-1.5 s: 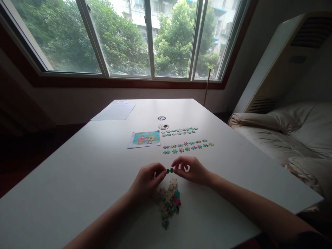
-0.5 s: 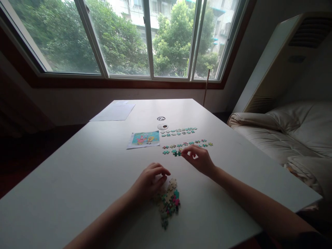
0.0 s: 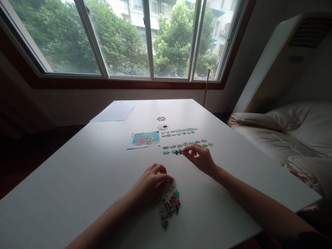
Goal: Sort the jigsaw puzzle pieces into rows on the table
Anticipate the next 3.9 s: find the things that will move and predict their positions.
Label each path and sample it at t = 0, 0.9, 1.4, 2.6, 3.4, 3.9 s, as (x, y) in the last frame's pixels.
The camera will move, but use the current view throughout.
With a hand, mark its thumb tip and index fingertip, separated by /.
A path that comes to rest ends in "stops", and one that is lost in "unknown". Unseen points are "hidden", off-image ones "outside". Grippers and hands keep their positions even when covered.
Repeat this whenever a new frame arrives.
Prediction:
green jigsaw piece: (178, 152) (210, 140) stops
green jigsaw edge piece: hidden hidden hidden (162, 168) (168, 166) (168, 166)
left hand: (168, 180)/(175, 181) (160, 174)/(161, 173) (160, 174)/(162, 172) (160, 168)/(162, 170) (166, 169)/(166, 171) (167, 169)/(167, 172)
right hand: (185, 153)/(184, 154) (213, 140)/(213, 139) (211, 140)/(210, 139) (177, 169)/(175, 169) (172, 168)/(172, 166) (173, 167)/(172, 166)

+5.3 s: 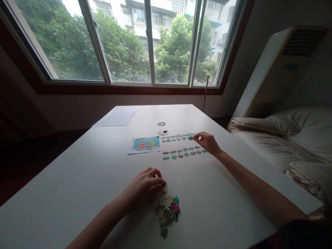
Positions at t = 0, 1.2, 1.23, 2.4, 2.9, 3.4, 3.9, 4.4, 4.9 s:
teal jigsaw piece: (164, 190) (164, 177) (164, 176) (169, 175) (180, 158) (180, 159) (166, 162) stops
left hand: (161, 186)/(167, 187) (161, 176)/(161, 181) (161, 176)/(162, 180) (163, 178)/(164, 180) (143, 201)/(148, 197) (146, 202)/(150, 199) (147, 202)/(150, 199) (145, 202)/(151, 199) (143, 198)/(144, 198)
right hand: (195, 139)/(194, 139) (193, 137)/(191, 137) (191, 139)/(190, 139) (176, 173)/(174, 174) (187, 160)/(186, 160) (186, 159)/(185, 160) (171, 161)/(171, 162) (170, 165)/(168, 163) (173, 168)/(171, 169)

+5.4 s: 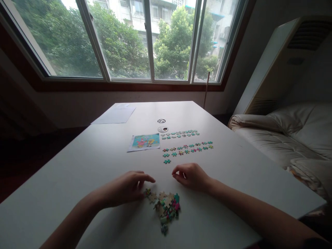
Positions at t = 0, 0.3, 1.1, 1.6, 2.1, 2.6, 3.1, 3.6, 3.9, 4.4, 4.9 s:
yellow-green jigsaw edge piece: (148, 192) (149, 190) (151, 182) (150, 181) (150, 182) (162, 178) (164, 180) (178, 156) (182, 153) (170, 143) (164, 141)
left hand: (143, 195)/(154, 185) (147, 193)/(153, 191) (149, 183)/(153, 182) (147, 185)/(148, 183) (148, 184)/(147, 183) (163, 179)/(159, 179) (165, 180)/(161, 178) (151, 182)/(153, 180) (146, 189)/(151, 187) (149, 196)/(152, 196) (147, 195)/(149, 195)
right hand: (176, 176)/(174, 176) (176, 175)/(174, 175) (176, 177)/(173, 177) (175, 177)/(173, 177) (173, 178)/(171, 178) (171, 178)/(167, 175) (170, 180)/(168, 180) (184, 158)/(182, 158) (187, 154)/(185, 154) (174, 143)/(173, 144) (167, 140)/(167, 140)

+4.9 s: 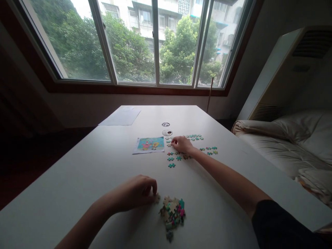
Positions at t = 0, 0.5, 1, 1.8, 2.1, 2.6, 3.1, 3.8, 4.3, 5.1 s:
pink and teal jigsaw piece: (157, 199) (157, 196) (165, 184) (174, 176) (187, 159) (188, 158) (182, 165) stops
teal jigsaw edge piece: hidden hidden hidden hidden hidden hidden hidden hidden (165, 206) (173, 180)
left hand: (153, 199)/(155, 199) (152, 198)/(154, 198) (161, 186)/(159, 188) (164, 178)/(164, 176) (160, 178)/(161, 180) (159, 180)/(161, 183) (160, 181)/(161, 184) (161, 217)/(157, 208) (161, 204)/(163, 208) (167, 180)/(166, 184)
right hand: (172, 144)/(172, 144) (170, 144)/(170, 144) (180, 180)/(178, 180) (178, 177)/(176, 179) (192, 161)/(190, 161) (193, 160)/(191, 159) (187, 164)/(185, 164) (185, 170)/(181, 169) (186, 171)/(182, 170) (176, 184)/(174, 183)

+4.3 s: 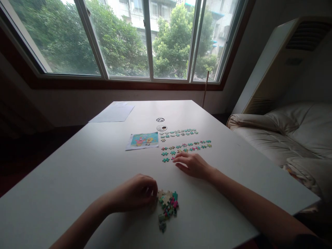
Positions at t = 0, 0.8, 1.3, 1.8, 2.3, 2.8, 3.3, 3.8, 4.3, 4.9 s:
teal jigsaw edge piece: (156, 200) (164, 174) (167, 177) (166, 178) (167, 176) (164, 171) (165, 172) (166, 172) (182, 149) (179, 150)
turquoise jigsaw piece: hidden (161, 175) (164, 179) (164, 179) (163, 185) stops
left hand: (152, 198)/(154, 201) (158, 175)/(157, 178) (162, 179)/(162, 177) (157, 180)/(162, 180) (163, 177)/(162, 180) (162, 173)/(160, 178) (162, 173)/(160, 178) (162, 174)/(162, 178) (155, 179)/(158, 183) (158, 184)/(160, 184)
right hand: (178, 165)/(174, 164) (167, 178)/(165, 177) (169, 176)/(168, 174) (168, 179)/(170, 177) (169, 176)/(169, 173) (171, 172)/(170, 170) (172, 173)/(169, 172) (173, 172)/(169, 172) (189, 152)/(186, 151) (185, 150)/(184, 151)

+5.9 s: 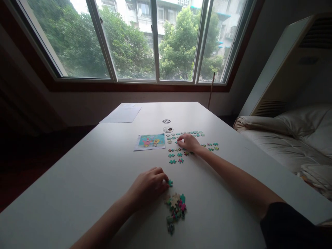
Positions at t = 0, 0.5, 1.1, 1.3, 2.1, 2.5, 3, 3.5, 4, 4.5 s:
turquoise jigsaw piece: (170, 183) (171, 183) (172, 183) (171, 183) (171, 181) (169, 176) (170, 179) (185, 157) (185, 155) (184, 142)
beige-backed jigsaw piece: (168, 198) (168, 198) (168, 198) (168, 198) (168, 198) (168, 198) (168, 198) (168, 198) (168, 198) (166, 190)
left hand: (166, 184)/(169, 184) (167, 185)/(170, 183) (167, 185)/(169, 183) (167, 184)/(169, 182) (168, 183)/(168, 182) (169, 175)/(167, 179) (172, 178)/(168, 181) (161, 194)/(167, 189) (166, 200)/(170, 200) (164, 187)/(165, 189)
right hand: (179, 142)/(178, 142) (177, 141)/(176, 140) (177, 186)/(175, 179) (174, 187)/(173, 180) (176, 182)/(174, 180) (175, 181)/(173, 172) (173, 183)/(170, 176) (188, 161)/(186, 156) (189, 159)/(188, 154) (186, 145)/(185, 141)

